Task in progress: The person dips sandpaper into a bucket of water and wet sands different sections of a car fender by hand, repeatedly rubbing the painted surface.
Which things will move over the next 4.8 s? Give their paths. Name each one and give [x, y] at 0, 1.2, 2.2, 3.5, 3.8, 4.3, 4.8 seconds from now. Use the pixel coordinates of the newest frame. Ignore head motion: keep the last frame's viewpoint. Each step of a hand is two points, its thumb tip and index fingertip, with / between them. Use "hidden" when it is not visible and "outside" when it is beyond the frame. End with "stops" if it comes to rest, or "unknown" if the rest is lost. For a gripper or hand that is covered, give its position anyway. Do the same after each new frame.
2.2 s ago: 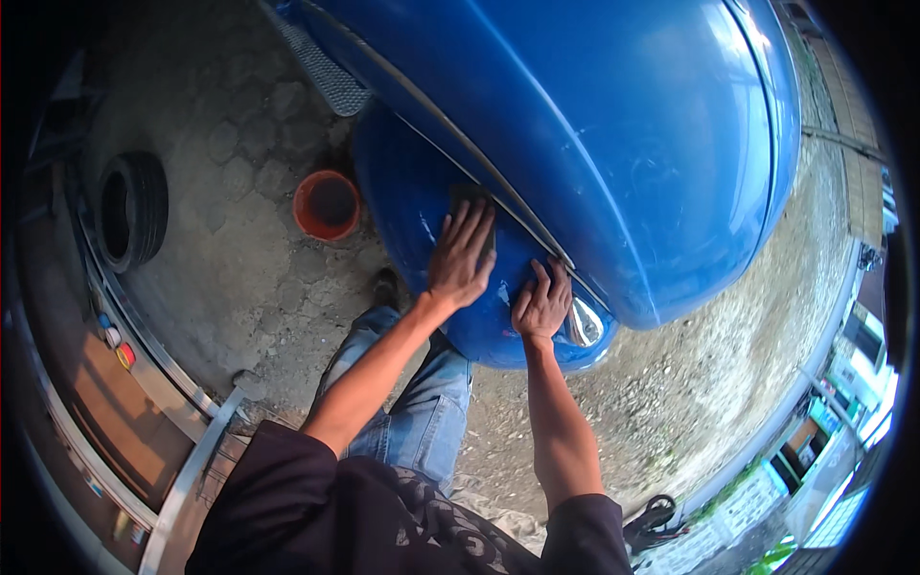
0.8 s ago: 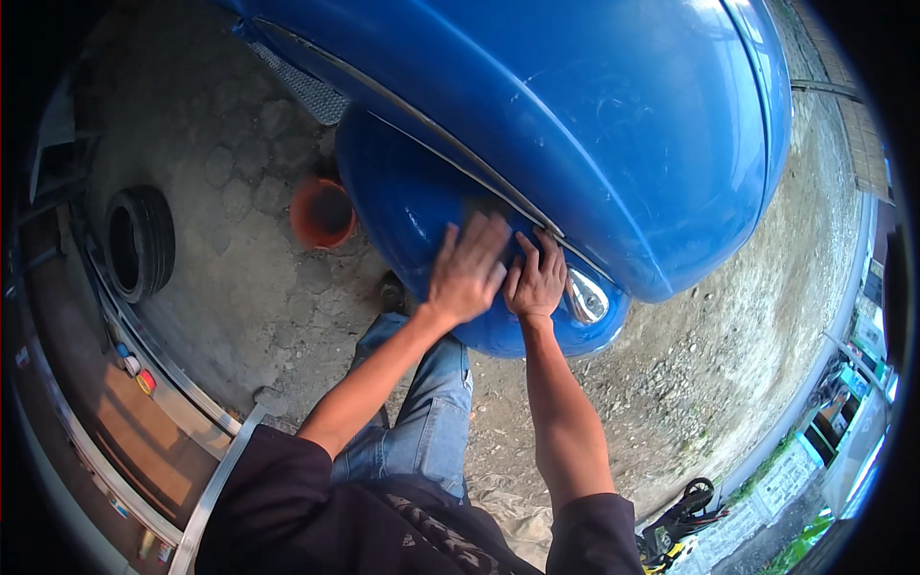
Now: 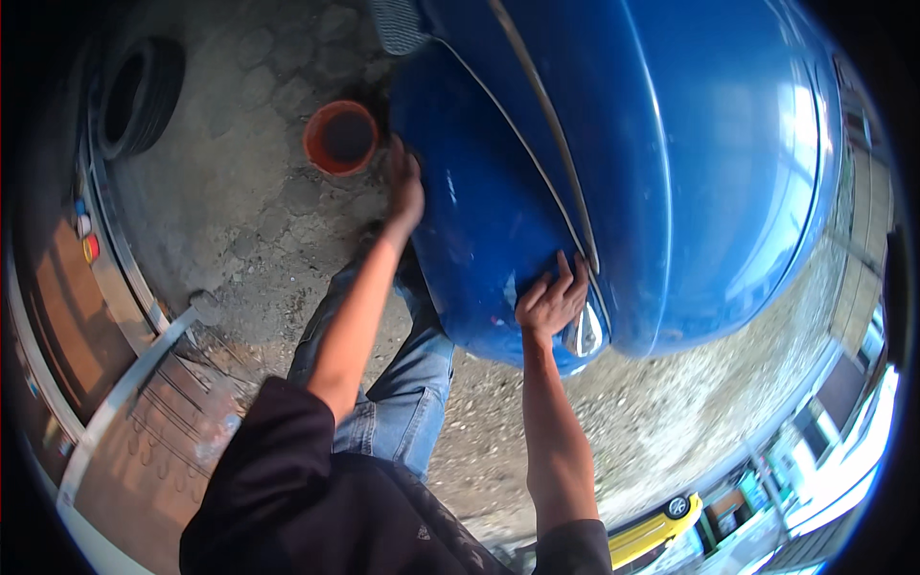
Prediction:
dark gray sandpaper piece: hidden [440, 131] [450, 103] [450, 89] [493, 104] [437, 88] [505, 148]
left hand: [397, 143]/[392, 140] [442, 127]/[438, 122] [468, 104]/[456, 87] [435, 181]/[436, 176] [434, 154]/[439, 148] [430, 165]/[437, 158] [423, 146]/[435, 139]
right hand: [549, 276]/[564, 253] [473, 98]/[467, 85] [482, 45]/[480, 47] [441, 106]/[444, 86] [479, 125]/[489, 93] [431, 111]/[435, 94] [487, 173]/[498, 130]

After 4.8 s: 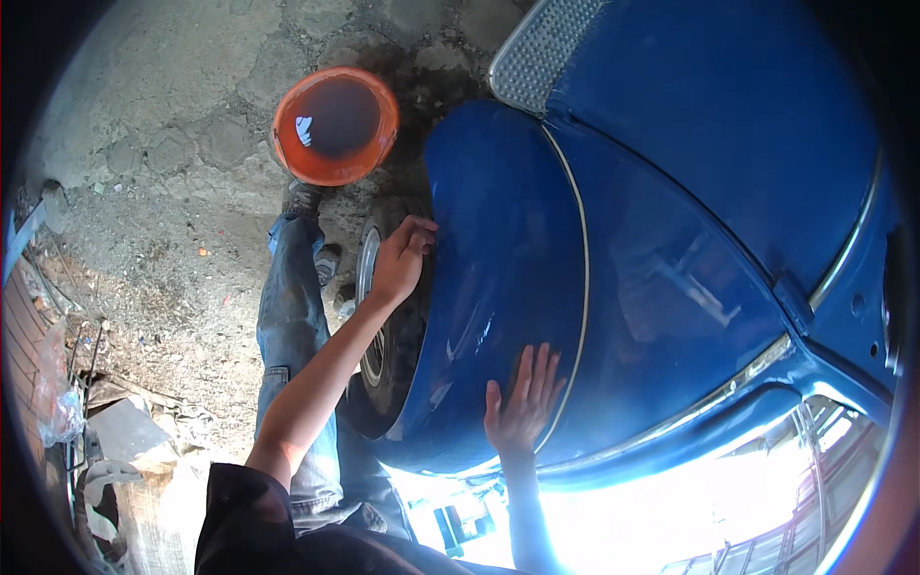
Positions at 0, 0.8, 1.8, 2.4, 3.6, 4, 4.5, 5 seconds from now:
dark gray sandpaper piece: [526, 377] [522, 244] [556, 220] [539, 152] [525, 184] [518, 390] [443, 423] [410, 431]
left hand: [417, 235]/[432, 229] [391, 231]/[403, 227] [395, 223]/[408, 218] [399, 224]/[410, 220] [397, 224]/[411, 221] [351, 246]/[363, 244] [466, 370]/[478, 364] [452, 449]/[462, 444]
right hand: [492, 378]/[530, 345] [485, 252]/[518, 212] [520, 223]/[560, 199] [503, 143]/[540, 140] [491, 188]/[529, 163] [477, 398]/[525, 372] [413, 428]/[446, 416] [416, 424]/[414, 429]

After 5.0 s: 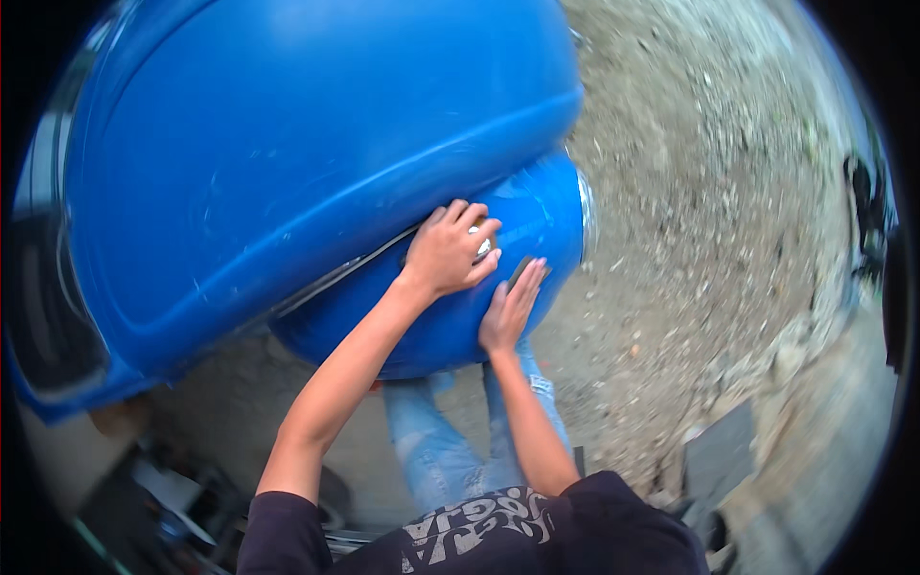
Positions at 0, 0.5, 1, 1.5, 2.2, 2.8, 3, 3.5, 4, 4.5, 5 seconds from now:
dark gray sandpaper piece: [526, 276] hidden hidden hidden [541, 286] [536, 232] [568, 165] [557, 167] [565, 170] hidden hidden
left hand: [495, 254]/[494, 227] [473, 246]/[480, 227] [467, 254]/[479, 229] [448, 257]/[442, 221] [442, 249]/[426, 212] [456, 253]/[453, 230] [463, 249]/[462, 231] [483, 254]/[481, 239] [469, 270]/[466, 254] [535, 240]/[525, 206] [558, 217]/[540, 183]
right hand: [500, 282]/[535, 260] [530, 279]/[550, 278] [580, 285]/[560, 275] [564, 267]/[546, 262] [544, 288]/[542, 285] [500, 245]/[531, 225] [540, 162]/[558, 153] [556, 163]/[562, 150] [556, 165]/[554, 160] [550, 194]/[536, 201] [550, 210]/[536, 217]

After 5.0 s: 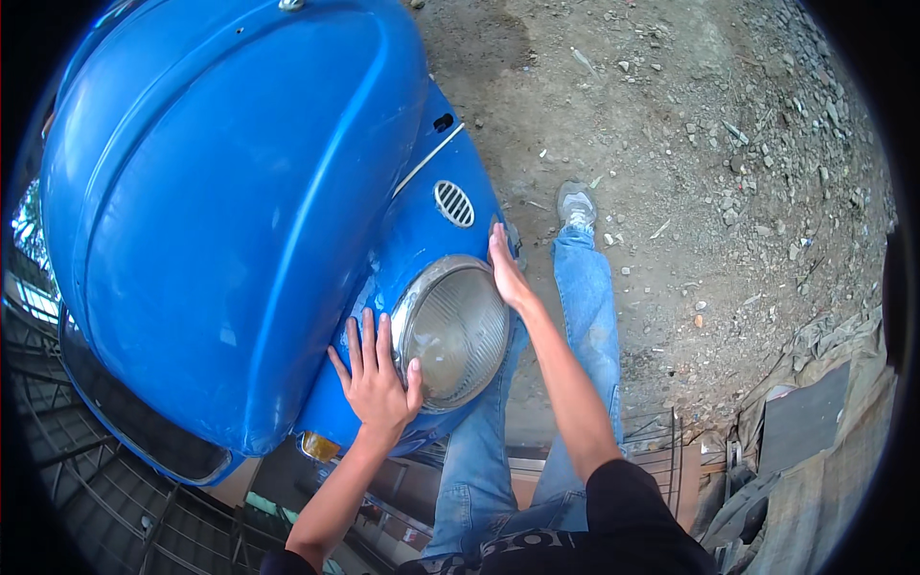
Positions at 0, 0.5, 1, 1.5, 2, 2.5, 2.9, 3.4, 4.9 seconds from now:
dark gray sandpaper piece: hidden hidden [445, 171] [402, 324] [330, 383] [332, 422] [334, 418] hidden hidden
left hand: [411, 360]/[380, 319] [440, 357]/[409, 312] [432, 357]/[400, 315] [408, 368]/[397, 353] [355, 430]/[342, 425] [358, 441]/[347, 429] [322, 418]/[316, 415] [322, 414]/[321, 411] [335, 390]/[330, 391]
right hand: [493, 235]/[498, 223] [516, 152]/[513, 149] [432, 191]/[451, 163] [423, 371]/[403, 332] [365, 403]/[333, 381] [350, 429]/[338, 420] [313, 409]/[309, 410] [320, 412]/[314, 414] [326, 404]/[318, 402]

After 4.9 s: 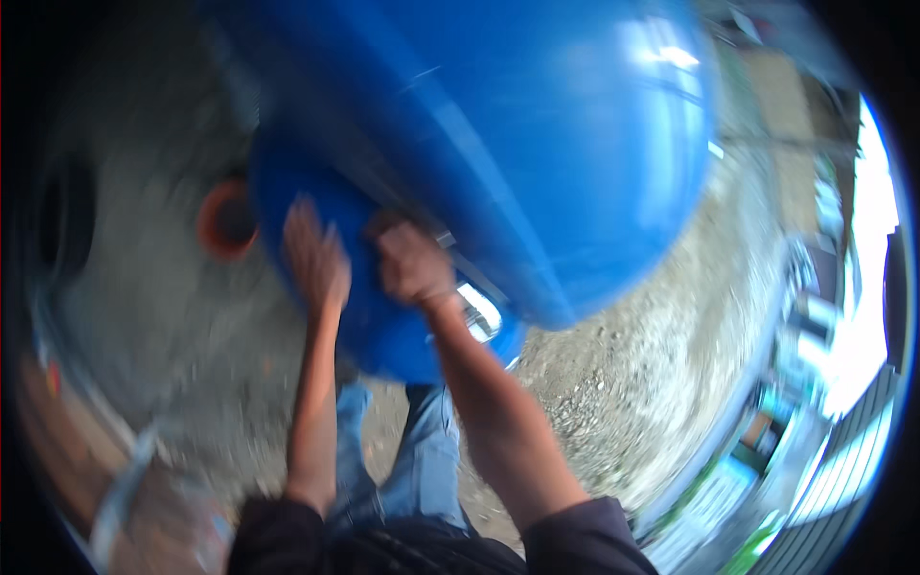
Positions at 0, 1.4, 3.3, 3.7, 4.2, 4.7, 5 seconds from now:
left hand: [332, 225]/[305, 200] [328, 233]/[299, 210] [264, 292]/[270, 289] [246, 269]/[258, 272] [236, 263]/[251, 274] [264, 296]/[266, 293] [288, 301]/[291, 299]
right hand: [391, 259]/[374, 234] [377, 253]/[360, 225] [373, 237]/[355, 214] unknown

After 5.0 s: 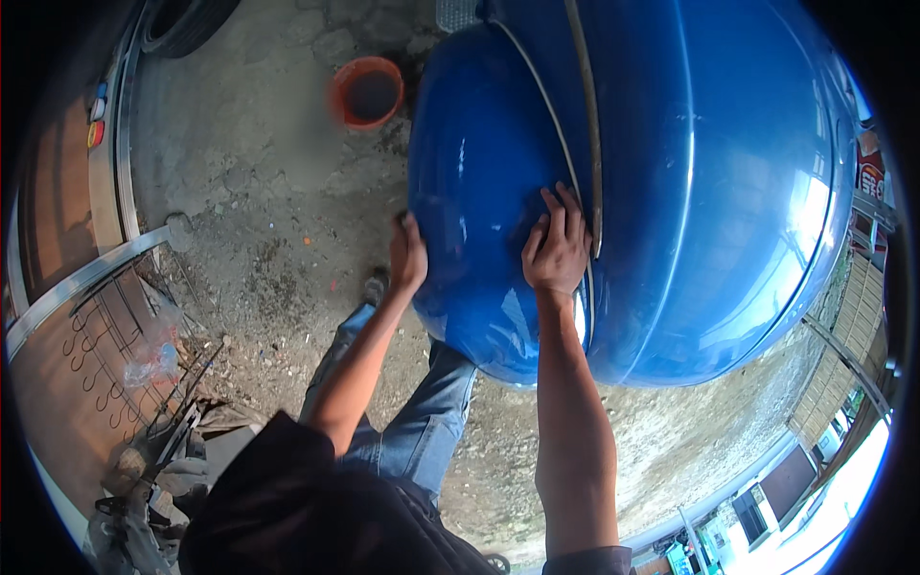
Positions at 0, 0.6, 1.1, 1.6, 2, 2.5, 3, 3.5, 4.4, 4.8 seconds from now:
dark gray sandpaper piece: hidden [401, 268] [479, 240] [482, 216] [497, 106] hidden hidden hidden hidden hidden
left hand: [410, 210]/[405, 209] [408, 251]/[393, 243] [469, 224]/[455, 186] [389, 299]/[394, 291] [422, 354]/[409, 346] [423, 337]/[417, 333] [418, 339]/[412, 336] [409, 343]/[402, 338] [416, 347]/[409, 343] [423, 353]/[417, 347]
right hand: [550, 223]/[548, 194] [514, 226]/[520, 195] [521, 207]/[524, 182] [471, 229]/[498, 193] [496, 121]/[510, 83] [517, 120]/[526, 85] [483, 161]/[489, 122] [460, 248]/[463, 207] [425, 273]/[417, 243] [439, 294]/[427, 270]

